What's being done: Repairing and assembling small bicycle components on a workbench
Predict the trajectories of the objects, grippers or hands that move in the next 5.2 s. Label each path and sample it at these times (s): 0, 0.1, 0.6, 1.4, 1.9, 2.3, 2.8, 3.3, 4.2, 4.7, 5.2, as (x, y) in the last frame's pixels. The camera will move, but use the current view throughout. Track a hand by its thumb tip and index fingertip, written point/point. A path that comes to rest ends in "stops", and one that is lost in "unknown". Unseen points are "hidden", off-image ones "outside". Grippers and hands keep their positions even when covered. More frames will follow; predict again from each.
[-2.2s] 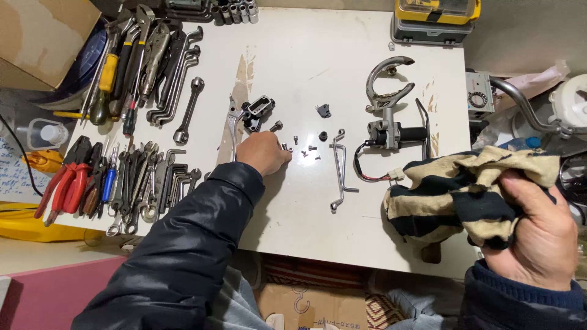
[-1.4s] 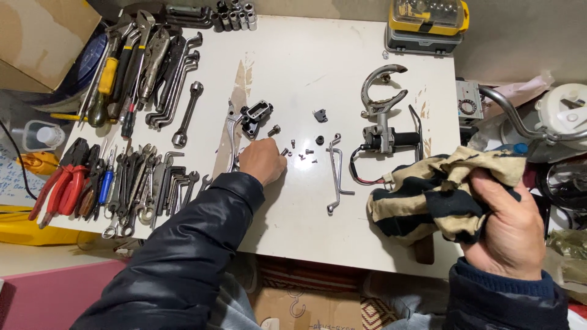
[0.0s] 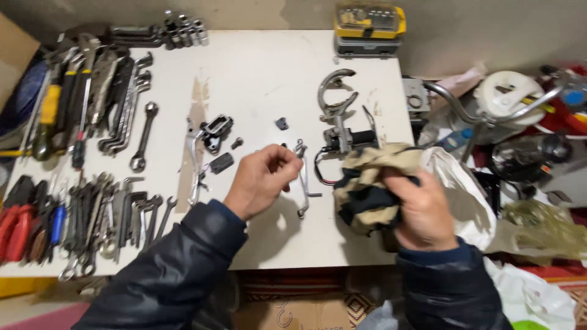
beige and black striped cloth: (374, 187) (362, 188) (349, 189) (348, 210) (351, 212) (350, 211) (350, 194) (339, 207) (335, 200) (322, 209) (319, 229)
left hand: (298, 167)/(297, 164) (317, 176)/(316, 175) (324, 176)/(325, 173) (328, 191)/(331, 187) (334, 198)/(337, 183) (335, 200)/(337, 189) (326, 185)/(324, 173) (328, 189)/(328, 189) (316, 185)/(314, 193) (308, 186)/(298, 198) (299, 220)/(293, 221)
right hand: (381, 166)/(380, 154) (362, 172)/(362, 161) (338, 189)/(344, 171) (347, 204)/(352, 181) (347, 206)/(347, 185) (354, 204)/(354, 180) (359, 177)/(364, 165) (334, 191)/(349, 192) (328, 187)/(342, 183) (318, 199)/(329, 188) (312, 217)/(317, 206)

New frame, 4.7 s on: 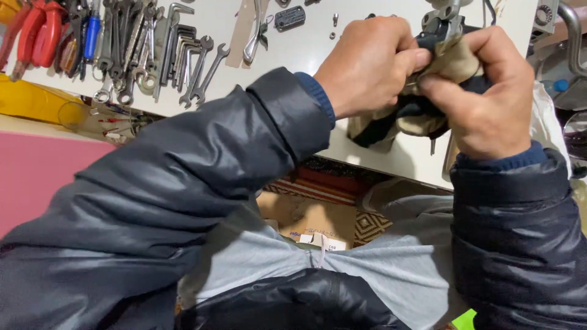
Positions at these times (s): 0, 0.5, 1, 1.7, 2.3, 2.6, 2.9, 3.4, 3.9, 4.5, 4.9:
beige and black striped cloth: (427, 92) (420, 112) (417, 76) (411, 107) (409, 120) (404, 120) (412, 98) (411, 112) (415, 111) (411, 107) (414, 106)
left hand: (425, 54)/(402, 69) (409, 90)/(400, 89) (393, 60)/(383, 87) (395, 71)/(389, 80) (397, 85)/(394, 93) (401, 83)/(401, 87) (402, 72)/(405, 67) (400, 79)/(404, 76) (398, 85)/(403, 74) (403, 85)/(397, 82) (405, 91)/(404, 84)
right hand: (427, 78)/(452, 64) (419, 93)/(430, 82) (418, 74)/(431, 55) (401, 86)/(416, 69) (406, 104)/(411, 81) (413, 92)/(419, 79) (436, 57)/(430, 53) (407, 87)/(410, 74) (409, 90)/(424, 68) (401, 89)/(417, 69) (412, 80)/(422, 66)

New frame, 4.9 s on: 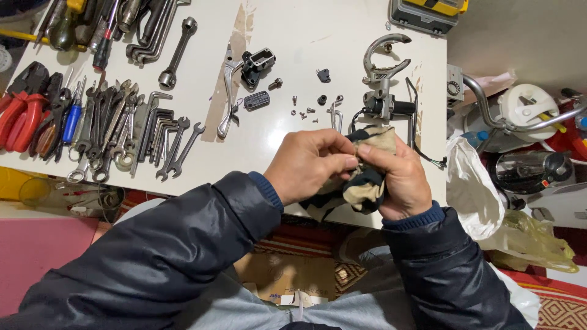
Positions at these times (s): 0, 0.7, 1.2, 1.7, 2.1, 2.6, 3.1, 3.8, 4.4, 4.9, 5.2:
beige and black striped cloth: (364, 171) (360, 166) (372, 152) (366, 164) (363, 171) (355, 177) (358, 179) (354, 172) (354, 173) (353, 170) (357, 166)
small metal bolt: hidden (354, 140) (354, 147) (355, 154) hidden hidden hidden (351, 151) (348, 156) (345, 160) (347, 150)
left hand: (355, 161)/(354, 155) (351, 140)/(349, 140) (345, 147)/(353, 124) (347, 151)/(347, 154) (341, 148)/(342, 166) (344, 145)/(338, 167) (349, 155)/(342, 157) (343, 146)/(337, 159) (344, 149)/(344, 161) (337, 149)/(340, 165) (337, 149)/(342, 164)
right hand: (359, 152)/(365, 141) (355, 154)/(371, 137) (368, 138)/(381, 123) (360, 150)/(369, 135) (360, 164)/(363, 154) (356, 163)/(361, 156) (359, 162)/(368, 158) (361, 156)/(368, 145) (355, 148)/(368, 145) (336, 156)/(348, 149) (361, 140)/(374, 135)

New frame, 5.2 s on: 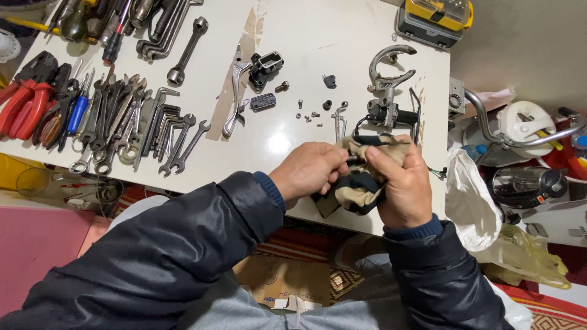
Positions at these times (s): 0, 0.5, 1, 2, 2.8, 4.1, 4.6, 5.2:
small metal bolt: (351, 158) (352, 152) (354, 146) (365, 152) (359, 154) (358, 156) hidden hidden
left hand: (342, 157)/(345, 171) (340, 162)/(345, 171) (344, 146)/(348, 166) (356, 151)/(355, 168) (353, 156)/(354, 174) (353, 143)/(359, 164) (357, 158)/(351, 175) (353, 162)/(343, 170)
right hand: (366, 148)/(379, 145) (350, 160)/(359, 155) (379, 144)/(385, 136) (363, 155)/(380, 136) (363, 157)/(378, 138) (374, 153)/(383, 138) (359, 170)/(369, 149) (357, 174)/(362, 159)

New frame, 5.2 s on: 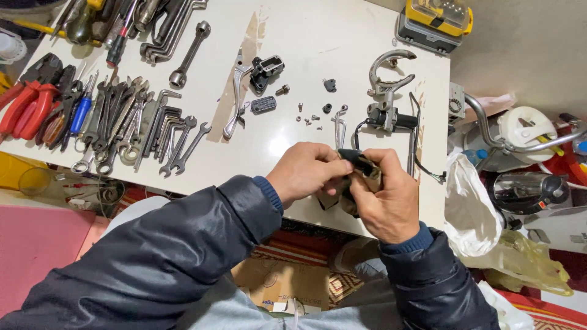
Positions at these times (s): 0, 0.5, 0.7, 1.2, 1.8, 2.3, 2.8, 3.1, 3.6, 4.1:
left hand: (353, 165)/(343, 172) (349, 171)/(348, 177) (348, 172)/(344, 176) (349, 169)/(347, 168) (338, 157)/(339, 161) (340, 149)/(342, 154) (350, 166)/(351, 159) (347, 163)/(347, 168) (351, 167)/(346, 175) (355, 162)/(348, 182)
right hand: (357, 176)/(363, 162) (353, 178)/(366, 157) (354, 179)/(364, 162) (352, 176)/(363, 157) (361, 173)/(364, 163) (370, 156)/(380, 144) (345, 174)/(350, 162) (355, 173)/(357, 167) (356, 176)/(361, 173) (357, 178)/(365, 179)

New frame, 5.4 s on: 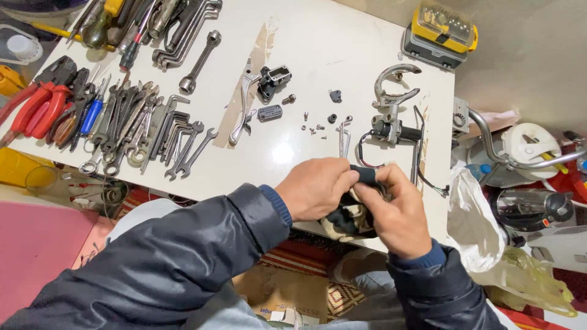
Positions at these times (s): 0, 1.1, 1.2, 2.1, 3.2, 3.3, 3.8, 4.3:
beige and black striped cloth: (352, 205) (367, 176) (367, 176) (355, 185) (355, 200) (355, 202) (352, 191) (349, 200)
left hand: (355, 170)/(343, 186) (344, 146)/(353, 142) (345, 152)/(356, 145) (349, 163)/(356, 164) (357, 174)/(349, 178) (359, 176)/(353, 177) (348, 165)/(346, 182) (352, 165)/(348, 180)
right hand: (358, 188)/(364, 187) (395, 159)/(398, 154) (391, 159)/(396, 152) (367, 177)/(367, 163) (370, 187)/(369, 184) (372, 187)/(373, 183) (366, 189)/(362, 182) (359, 182)/(360, 176)

